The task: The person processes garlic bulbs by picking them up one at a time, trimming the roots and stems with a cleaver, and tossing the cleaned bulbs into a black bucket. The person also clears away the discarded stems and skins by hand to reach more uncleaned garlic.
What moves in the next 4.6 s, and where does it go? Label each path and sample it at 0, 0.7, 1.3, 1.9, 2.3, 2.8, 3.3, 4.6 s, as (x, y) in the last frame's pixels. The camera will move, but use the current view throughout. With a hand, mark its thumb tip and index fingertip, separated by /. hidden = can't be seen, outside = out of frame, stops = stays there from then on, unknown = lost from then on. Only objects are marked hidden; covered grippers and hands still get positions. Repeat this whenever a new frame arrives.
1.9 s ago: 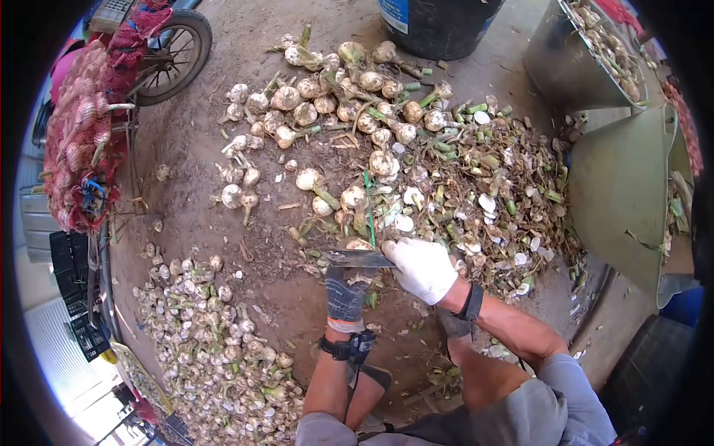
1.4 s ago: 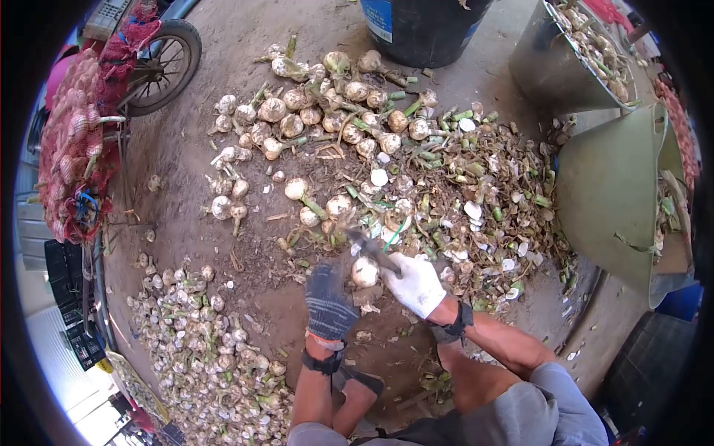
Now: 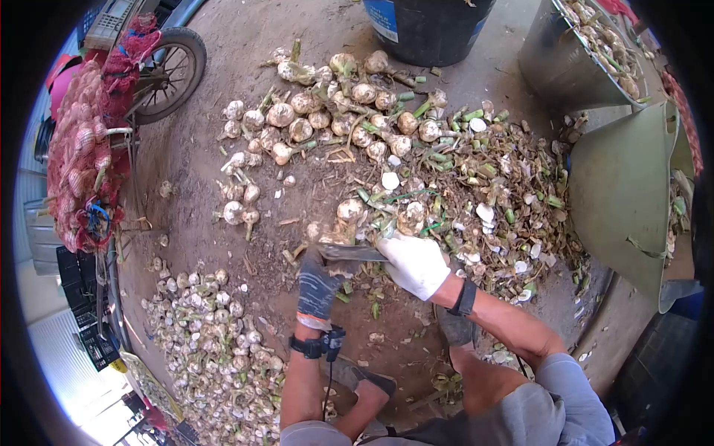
steel cleaver: (354, 253) (369, 255) (391, 262) (344, 278) (343, 288) (378, 262) (367, 295) (358, 279)
garlic bulb with green stem: (335, 240) (359, 283) hidden hidden hidden hidden hidden hidden
garlic bulb with stem: (316, 231) (316, 231) (316, 231) (335, 268) (333, 281) (344, 300) (354, 305) hidden
dirty garlic bulb: (350, 210) (350, 210) (350, 210) (350, 210) (350, 210) (350, 210) (350, 210) (351, 264)
left hand: (350, 265)/(336, 248) (367, 294)/(350, 262) (210, 314)/(224, 287) (349, 282)/(339, 264) (347, 301)/(333, 277) (357, 306)/(347, 278) (365, 308)/(359, 287) (370, 286)/(365, 275)
right hand: (390, 258)/(389, 253) (383, 281)/(386, 277) (407, 281)/(412, 279) (382, 279)/(383, 274) (382, 280)/(381, 276) (405, 271)/(406, 269) (387, 300)/(380, 289) (399, 283)/(396, 277)

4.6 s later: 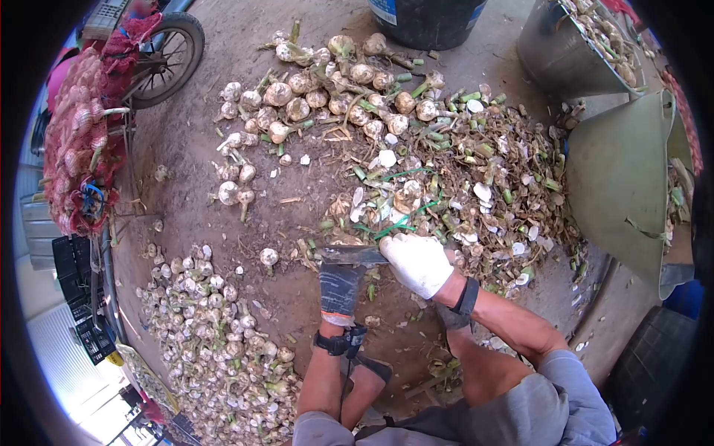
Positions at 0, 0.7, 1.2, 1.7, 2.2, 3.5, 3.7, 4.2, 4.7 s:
steel cleaver: (354, 255) (384, 259) (412, 236) (456, 208) (442, 220) (412, 252) (431, 230) (413, 223) (401, 213)
dirty garlic bulb: (347, 241) (376, 274) (171, 330) hidden hidden hidden hidden hidden hidden
garlic bulb: (411, 190) (411, 190) (411, 190) (406, 209) (400, 233) (369, 284) hidden hidden hidden
left hand: (366, 264)/(361, 253) (393, 292)/(375, 261) (223, 297)/(232, 285) (432, 205)/(416, 189) (414, 238)/(400, 216) (376, 296)/(365, 278) (249, 274)/(259, 270) (345, 236)/(339, 220) (341, 219)/(335, 208)
right hand: (396, 259)/(393, 252) (394, 269)/(396, 265) (422, 259)/(428, 256) (456, 230)/(459, 227) (450, 237)/(451, 229) (443, 257)/(440, 251) (439, 248)/(439, 243) (426, 243)/(429, 241) (416, 235)/(420, 233)

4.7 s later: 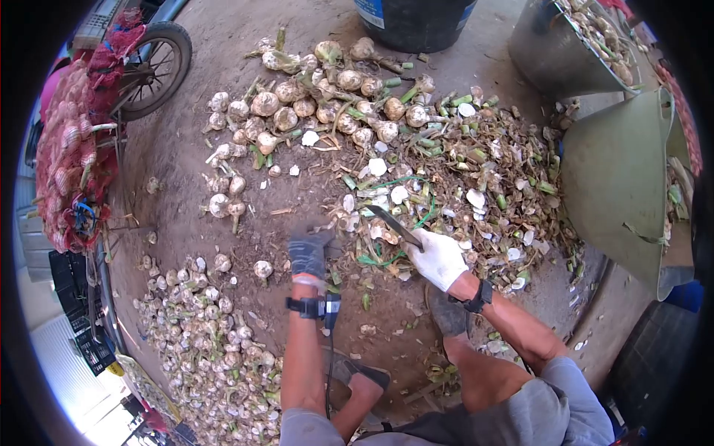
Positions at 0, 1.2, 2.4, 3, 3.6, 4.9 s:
steel cleaver: (393, 224) (390, 222) (341, 262) (367, 242) (399, 264) (343, 263)
large white garlic bulb: (219, 205) (219, 205) (332, 249) (346, 263) (190, 318) hidden
left hand: (332, 231)/(325, 219) (248, 274)/(250, 265) (350, 280)/(337, 251) (359, 285)/(339, 245) (189, 325)/(193, 302) (345, 280)/(337, 266)
right hand: (408, 246)/(413, 243) (402, 244)/(402, 241) (380, 257)/(374, 246) (385, 263)/(386, 260) (409, 269)/(411, 268) (369, 260)/(366, 256)

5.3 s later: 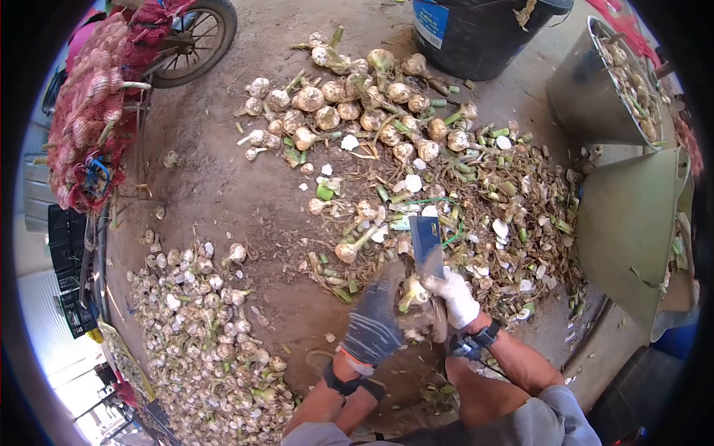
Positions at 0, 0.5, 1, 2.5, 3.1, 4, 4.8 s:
steel cleaver: (426, 245) (396, 296) (433, 251) (402, 288) (417, 285) (393, 238) (406, 274)
garlic bulb with long stem: (346, 252) (346, 252) (346, 252) (387, 286) (371, 300) hidden hidden
small garlic bulb: (415, 292) (389, 286) (362, 271) (366, 280) (353, 295) hidden hidden
left hand: (423, 317)/(405, 276) (397, 303)/(393, 292) (352, 270)/(345, 243) (380, 297)/(380, 289) (346, 307)/(367, 305) (377, 246)/(376, 230) (397, 288)/(389, 263)
right hand: (431, 270)/(419, 276) (421, 302)/(422, 294) (438, 274)/(446, 275) (429, 296)/(424, 284) (436, 293)/(437, 291) (421, 253)/(422, 249) (410, 277)/(407, 275)

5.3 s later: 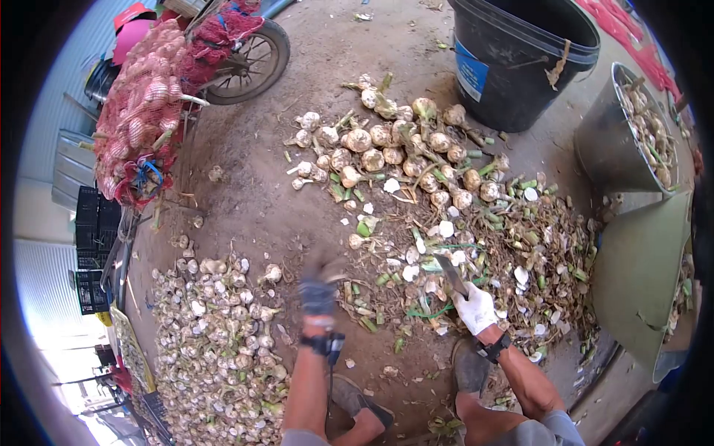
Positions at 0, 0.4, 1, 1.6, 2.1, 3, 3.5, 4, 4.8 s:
steel cleaver: (452, 274) (451, 272) (451, 274) (450, 276) (448, 276) (450, 276) (394, 331) (417, 329) (435, 301)
handful of small garlic bulbs: hidden hidden (307, 162) (311, 203) outside hidden hidden hidden hidden
garlic bulb: hidden hidden hidden hidden hidden (385, 250) (391, 318) (391, 330) hidden
left hand: (336, 262)/(328, 249) (350, 211)/(345, 193) (318, 175)/(311, 164) (325, 216)/(318, 211) outside (386, 261)/(385, 240) (396, 338)/(394, 323) (401, 341)/(396, 321) (329, 289)/(316, 275)
right hand: (456, 293)/(460, 294) (454, 289)/(460, 290) (452, 288)/(457, 287) (452, 289)/(457, 289) (456, 292)/(459, 294) (460, 293)/(459, 293) (427, 337)/(428, 332) (428, 335)/(427, 331) (440, 322)/(444, 319)

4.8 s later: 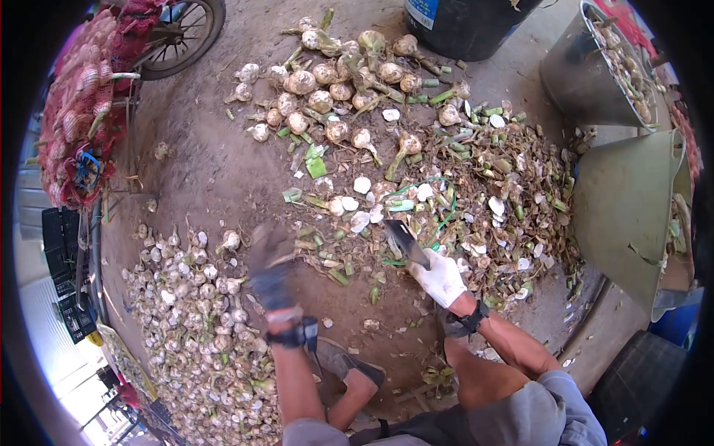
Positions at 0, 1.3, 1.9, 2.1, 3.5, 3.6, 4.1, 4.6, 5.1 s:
steel cleaver: (406, 242) (395, 260) (411, 228) (419, 223) (370, 226) (383, 244) (398, 227) (434, 161) (434, 160)
garlic bulb with stem: (336, 206) (373, 264) hidden hidden hidden hidden hidden hidden hidden
small white garlic bulb: (260, 132) (260, 132) (260, 132) hidden (367, 245) (357, 248) (350, 263) hidden hidden
left hand: (284, 243)/(269, 230) (389, 282)/(375, 257) (245, 199)/(241, 189) (261, 136)/(254, 127) (382, 261)/(371, 237) (374, 263)/(365, 245) (358, 285)/(356, 254) (215, 331)/(210, 316) (192, 241)/(186, 229)
right hand: (414, 264)/(419, 261) (398, 263)/(398, 262) (417, 248)/(421, 247) (423, 244)/(429, 244) (369, 252)/(375, 232) (381, 259)/(389, 247) (430, 231)/(429, 226) (437, 184)/(439, 184) (435, 184)/(440, 188)

